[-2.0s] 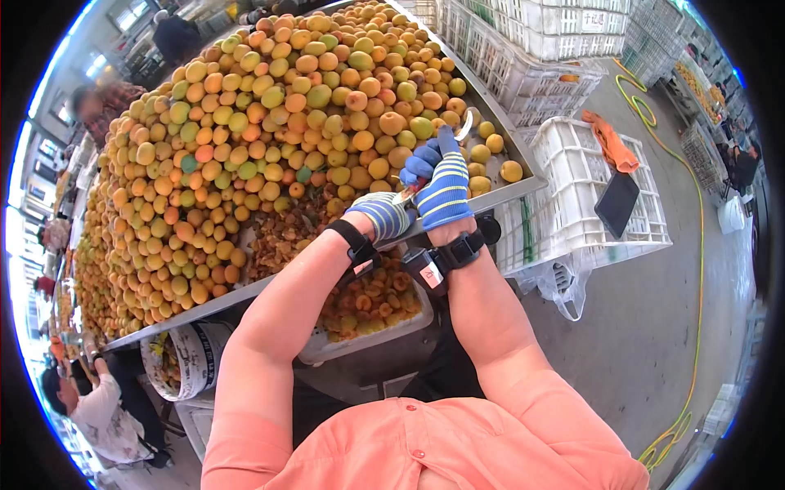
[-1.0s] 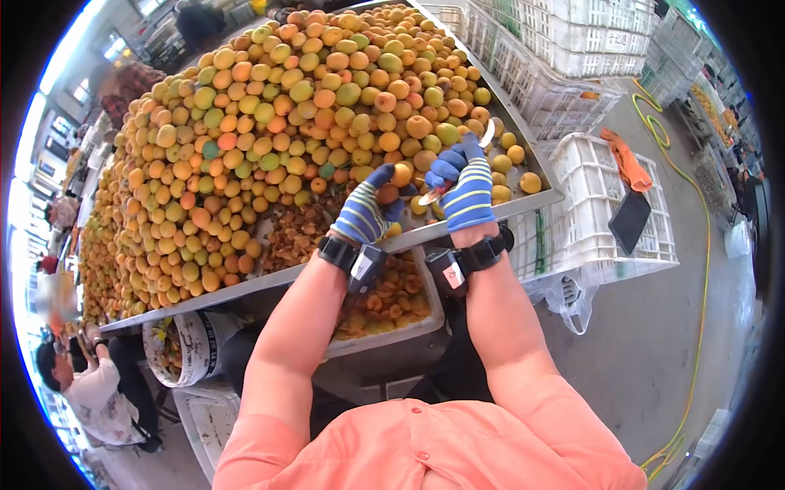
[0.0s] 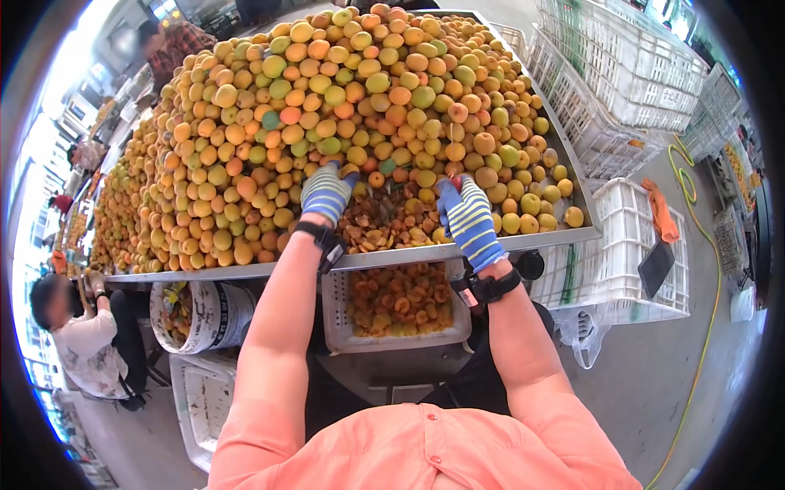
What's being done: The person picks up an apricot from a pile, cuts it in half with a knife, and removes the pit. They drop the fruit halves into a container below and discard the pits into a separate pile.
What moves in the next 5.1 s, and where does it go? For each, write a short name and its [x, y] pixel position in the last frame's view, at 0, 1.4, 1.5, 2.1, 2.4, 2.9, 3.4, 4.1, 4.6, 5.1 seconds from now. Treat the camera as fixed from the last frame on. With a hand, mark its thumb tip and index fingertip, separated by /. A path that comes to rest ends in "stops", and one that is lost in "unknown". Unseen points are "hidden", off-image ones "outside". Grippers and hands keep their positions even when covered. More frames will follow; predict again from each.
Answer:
curved knife with red handle: [455, 179] [393, 202] [390, 202] [371, 208] [381, 211] [386, 207] [391, 207] [397, 211] [391, 210] [383, 212]
yellow-orange apricot: hidden [375, 210] [371, 209] [355, 197] [360, 198] [365, 192] [366, 189] [375, 195] [372, 194] [363, 194]
left hand: [356, 177]/[335, 166] [366, 201]/[383, 202] [367, 200]/[377, 201] [335, 189]/[361, 187] [349, 189]/[368, 189] [363, 188]/[377, 180] [362, 185]/[381, 185] [378, 189]/[388, 184] [378, 188]/[390, 191] [357, 186]/[374, 184]
right hand: [441, 182]/[444, 190] [389, 210]/[390, 218] [387, 208]/[384, 224] [378, 205]/[378, 233] [376, 223]/[380, 222] [382, 218]/[393, 216] [386, 219]/[395, 218] [394, 222]/[404, 219] [391, 221]/[395, 208] [384, 222]/[386, 233]

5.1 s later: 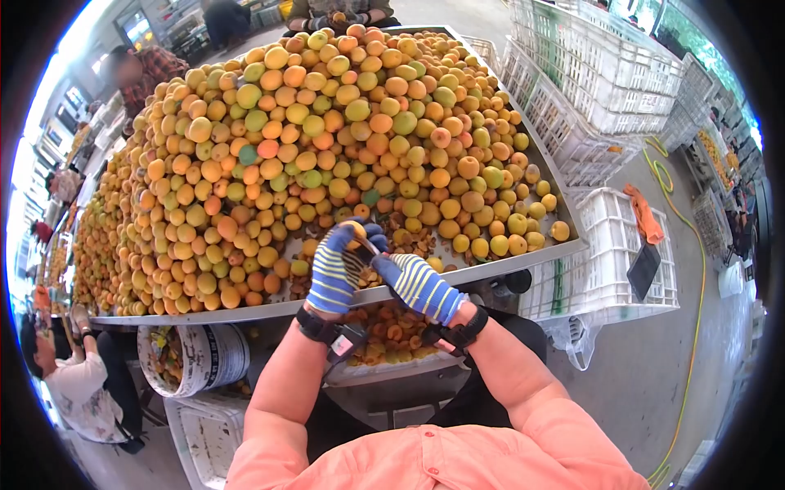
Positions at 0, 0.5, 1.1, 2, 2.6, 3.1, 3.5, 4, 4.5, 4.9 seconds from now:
curved knife with red handle: [374, 251] [403, 234] [414, 217] [462, 201] [413, 193] [388, 238] [443, 197] [460, 192] [430, 207] [384, 239]
yellow-orange apricot: [353, 234] [384, 242] [367, 262] [405, 274] [372, 257] hidden hidden hidden hidden hidden
yellow-orange apricot: hidden hidden hidden hidden hidden hidden hidden hidden [394, 227] [369, 258]
left hand: [347, 227]/[363, 222] [381, 249]/[399, 228] [358, 246]/[372, 237] [377, 239]/[401, 254] [342, 223]/[377, 244] [366, 231]/[387, 251] [419, 323]/[402, 316] [430, 219]/[411, 199] [383, 228]/[401, 211] [354, 248]/[374, 240]
right hand: [377, 261]/[378, 272] [387, 247]/[389, 230] [393, 227]/[396, 231] [447, 189]/[439, 219] [391, 208]/[393, 218] [382, 250]/[396, 245] [430, 209]/[442, 207] [452, 203]/[460, 202] [431, 217]/[420, 230] [386, 254]/[387, 251]

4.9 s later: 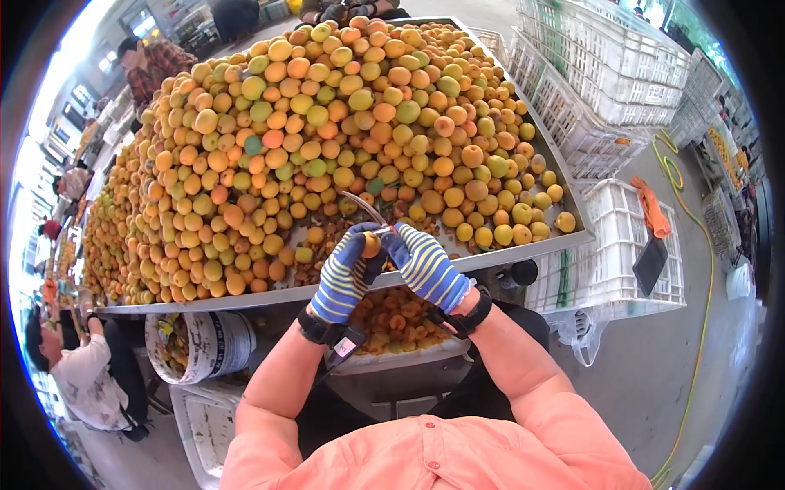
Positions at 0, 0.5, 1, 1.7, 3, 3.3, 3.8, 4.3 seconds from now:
curved knife with red handle: [384, 225] [382, 227] [381, 224] [390, 231] [394, 232] [393, 233] [387, 231] [392, 241]
yellow-orange apricot: [369, 244] [368, 243] [354, 220] [366, 219] [376, 221] [373, 219] [363, 218] [347, 223]
left hand: [353, 233]/[374, 226] [363, 234]/[373, 231] [340, 213]/[359, 212] [356, 212]/[373, 209] [363, 209]/[394, 209] [369, 211]/[385, 201] [371, 212]/[382, 212] [344, 220]/[362, 209]
right hand: [385, 239]/[387, 237] [381, 236]/[375, 245] [394, 218]/[387, 253] [388, 246]/[397, 250] [393, 246]/[405, 245] [392, 246]/[403, 246] [390, 247]/[397, 239] [389, 253]/[398, 256]

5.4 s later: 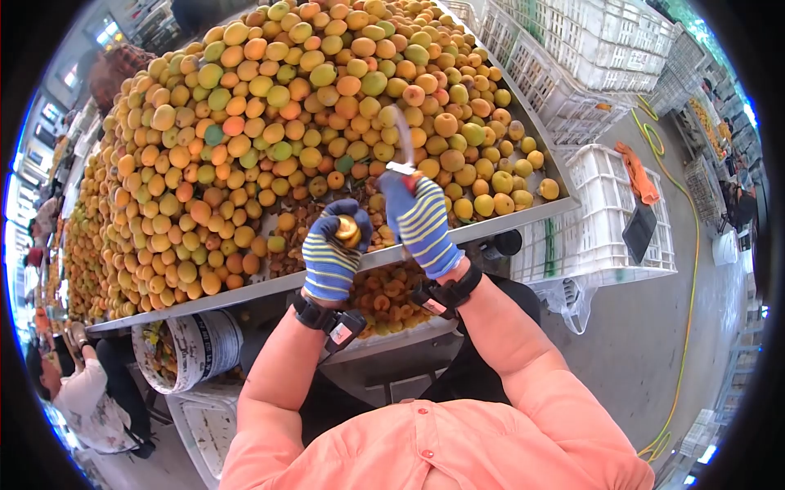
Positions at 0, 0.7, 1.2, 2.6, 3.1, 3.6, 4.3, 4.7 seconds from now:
curved knife with red handle: [406, 168] [447, 157] [433, 169] [448, 143] [448, 142] [380, 183] [359, 200] [356, 202]
yellow-orange apricot: [347, 229] [389, 242] [371, 235] hidden hidden hidden hidden hidden
yellow apricot: hidden hidden hidden hidden hidden [353, 211] [339, 215] [337, 216]
left hand: [335, 218]/[353, 205] [369, 205]/[396, 222] [341, 198]/[378, 212] [386, 222]/[390, 214] [380, 203]/[374, 182] [336, 207]/[360, 196] [333, 214]/[339, 196] [340, 217]/[340, 200]
right hand: [382, 179]/[387, 188] [425, 149]/[412, 182] [424, 152]/[417, 187] [437, 149]/[439, 164] [433, 149]/[430, 164] [380, 195]/[370, 202] [360, 209]/[359, 212] [352, 209]/[350, 223]

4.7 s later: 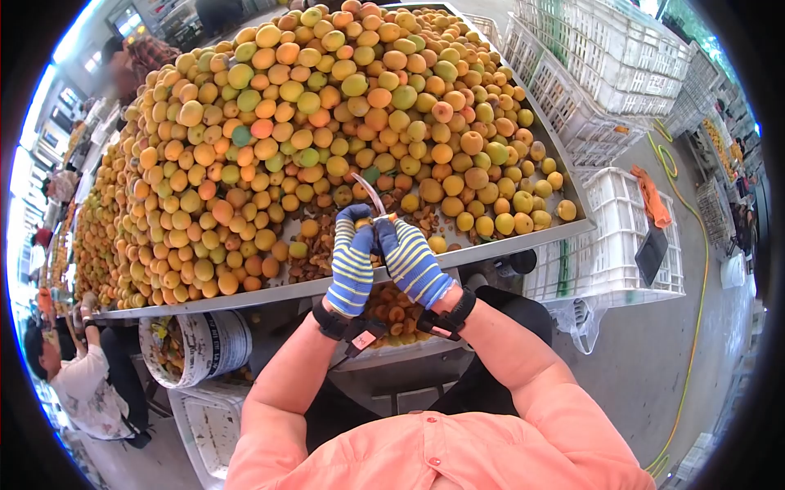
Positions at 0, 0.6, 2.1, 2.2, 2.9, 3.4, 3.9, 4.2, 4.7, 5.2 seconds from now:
curved knife with red handle: [384, 214] [382, 227] [393, 223] [393, 224] [385, 226] [405, 221] [410, 211] [423, 195] [453, 182] [468, 192]
yellow apricot: [364, 227] [361, 219] [372, 211] [370, 211] [358, 211] [344, 211] [399, 222] [369, 221] [388, 252] [417, 262]
left hand: [367, 227]/[368, 211] [353, 218]/[359, 197] [359, 200]/[391, 202] [361, 203]/[386, 202] [368, 207]/[380, 206] [340, 206]/[362, 206] [390, 224]/[406, 222] [369, 220]/[374, 198] [367, 219]/[396, 237] [398, 226]/[426, 241]
right hand: [380, 220]/[376, 234] [381, 235]/[380, 245] [391, 236]/[404, 233] [390, 238]/[403, 235] [382, 241]/[385, 239] [393, 240]/[402, 237] [400, 228]/[398, 212] [409, 207]/[411, 206] [426, 182]/[423, 201] [446, 177]/[437, 198]

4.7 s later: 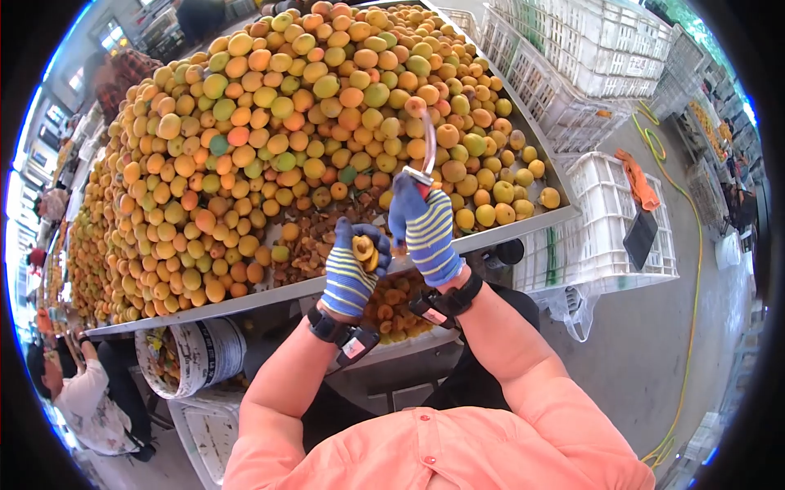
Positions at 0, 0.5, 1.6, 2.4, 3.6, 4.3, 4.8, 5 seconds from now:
curved knife with red handle: [422, 176] [437, 185] [420, 170] [424, 156] [460, 151] [454, 149] [383, 196] [369, 211]
yellow apricot: [364, 251] [395, 259] hidden [368, 238] hidden hidden hidden hidden
orange apricot: [408, 186] [408, 186] [408, 186] [408, 186] [408, 186] [384, 200] [361, 213] [350, 227]
left hand: [342, 219]/[372, 235] [372, 224]/[403, 238] [381, 220]/[396, 235] [338, 200]/[380, 223] [407, 308]/[396, 292] [417, 198]/[413, 181] [343, 201]/[367, 199] [332, 216]/[355, 209]
right hand: [395, 179]/[394, 198] [413, 172]/[406, 193] [398, 164]/[391, 186] [400, 161]/[406, 187] [445, 156]/[444, 168] [443, 157]/[442, 165] [386, 206]/[378, 212] [369, 220]/[376, 222]

